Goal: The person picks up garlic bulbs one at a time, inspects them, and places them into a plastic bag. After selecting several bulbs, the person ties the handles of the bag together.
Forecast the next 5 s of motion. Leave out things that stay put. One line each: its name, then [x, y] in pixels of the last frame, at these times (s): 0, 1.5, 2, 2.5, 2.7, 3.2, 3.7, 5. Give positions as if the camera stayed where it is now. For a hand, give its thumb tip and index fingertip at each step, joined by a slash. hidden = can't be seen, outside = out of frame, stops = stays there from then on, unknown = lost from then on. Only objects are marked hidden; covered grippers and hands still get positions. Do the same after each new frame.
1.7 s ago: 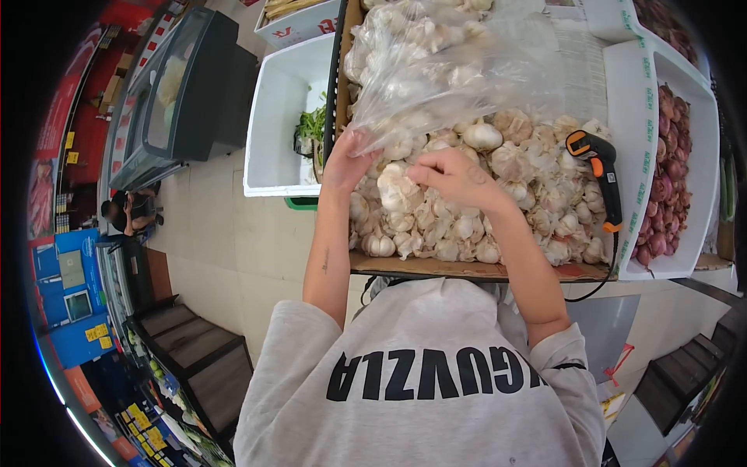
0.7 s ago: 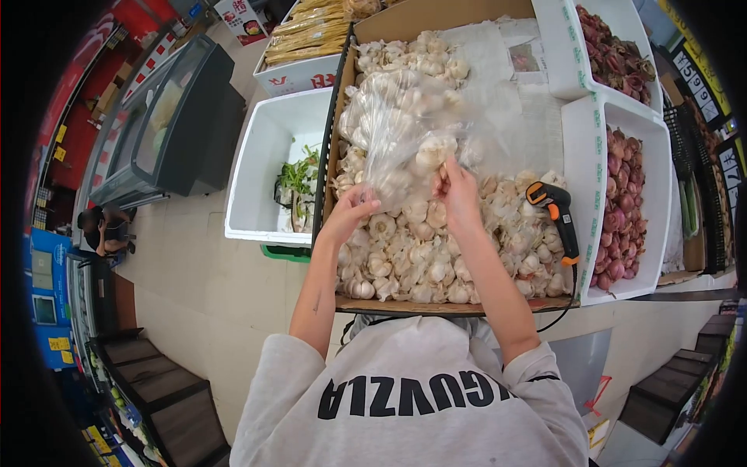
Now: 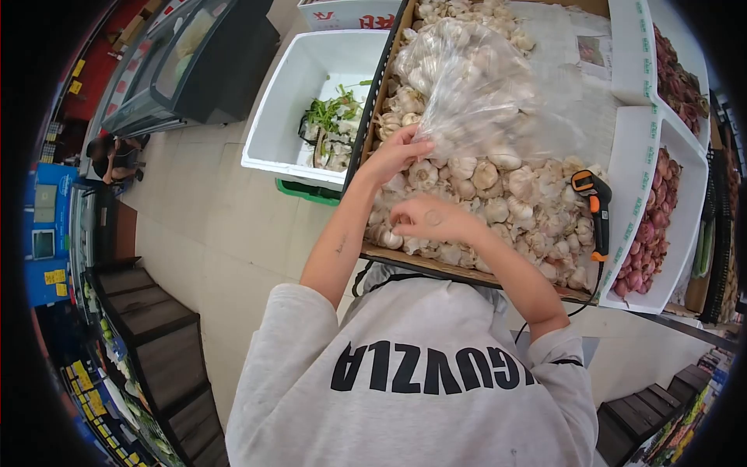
garlic bulb: hidden [411, 209] [410, 204] [409, 199] [412, 196] [402, 212] hidden [510, 106]
right hand: [401, 229]/[400, 223] [404, 196]/[411, 193] [390, 210]/[395, 203] [412, 189]/[418, 185] [424, 178]/[429, 169] [402, 201]/[403, 197] [384, 212]/[384, 207] [517, 98]/[513, 103]

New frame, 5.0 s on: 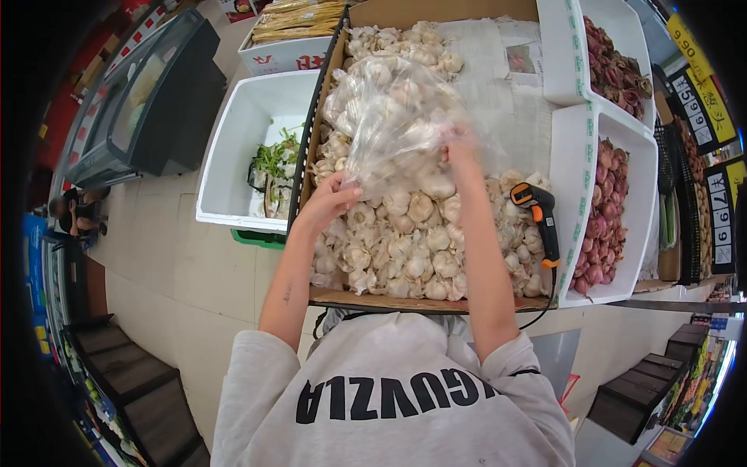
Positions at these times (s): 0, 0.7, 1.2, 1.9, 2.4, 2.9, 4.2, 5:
garlic bulb: hidden hidden hidden [357, 242] [431, 190] [436, 128] hidden hidden
left hand: [360, 191]/[359, 182] [358, 190]/[347, 189] [353, 188]/[346, 190] [355, 189]/[349, 191] [353, 186]/[347, 190] [355, 187]/[349, 191] [356, 185]/[350, 188] [339, 169]/[338, 170]
right hand: [441, 127]/[438, 132] [334, 246]/[334, 237] [328, 253]/[326, 243] [370, 256]/[368, 221] [461, 184]/[415, 186] [446, 139]/[436, 142] [362, 236]/[365, 223] [400, 212]/[411, 190]

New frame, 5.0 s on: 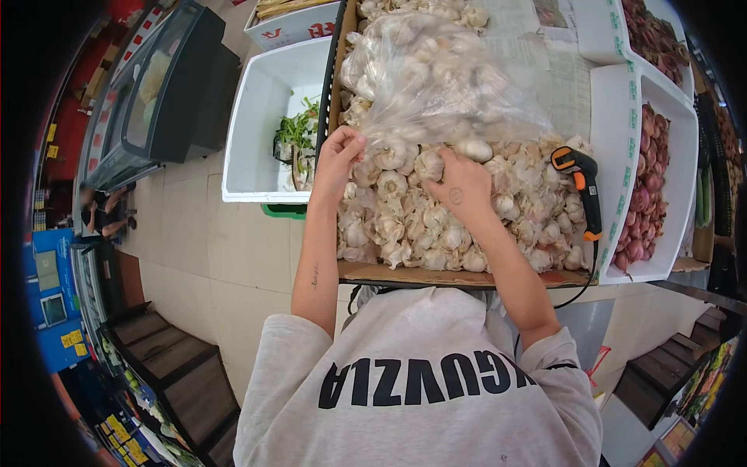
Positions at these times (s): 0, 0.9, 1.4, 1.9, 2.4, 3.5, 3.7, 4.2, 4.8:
garlic bulb: [430, 165] [443, 147] [467, 121] [459, 64] stops
garlic bulb: hidden hidden hidden hidden hidden [436, 119] [460, 95] [493, 109] [483, 126]
left hand: [363, 138]/[361, 139] [364, 138]/[363, 142] [369, 142]/[366, 147] [373, 145]/[372, 148] [363, 131]/[359, 134] [377, 140]/[371, 144] [396, 159]/[388, 160] [385, 150]/[375, 152] [372, 139]/[363, 144]
right hand: [433, 181]/[444, 155] [469, 133]/[428, 165] [489, 121]/[447, 135] [476, 127]/[467, 118] [363, 189]/[359, 177] [460, 113]/[436, 116] [479, 103]/[467, 96] [504, 99]/[507, 81] [536, 127]/[547, 121]

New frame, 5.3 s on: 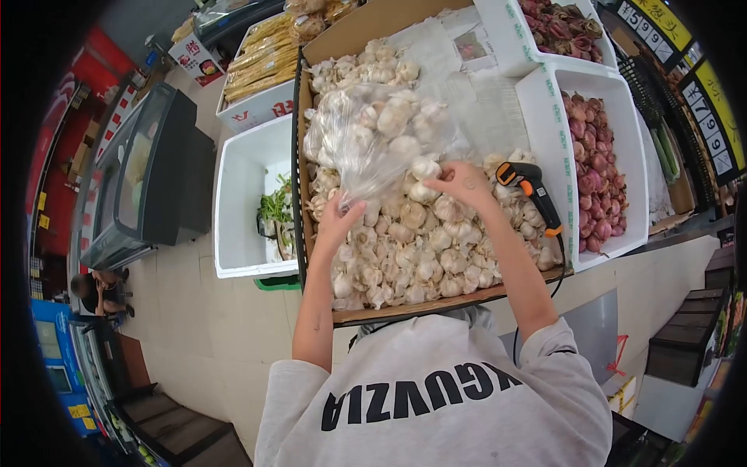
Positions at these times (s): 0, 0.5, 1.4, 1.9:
clear plastic bag: [376, 138] [379, 141] [384, 105] [401, 128]
left hand: [361, 198]/[361, 196] [376, 197]/[378, 207] [314, 56]/[327, 81] [400, 160]/[399, 186]
right hand: [429, 182]/[445, 184] [415, 172]/[435, 176] [456, 84]/[455, 86] [485, 127]/[484, 124]

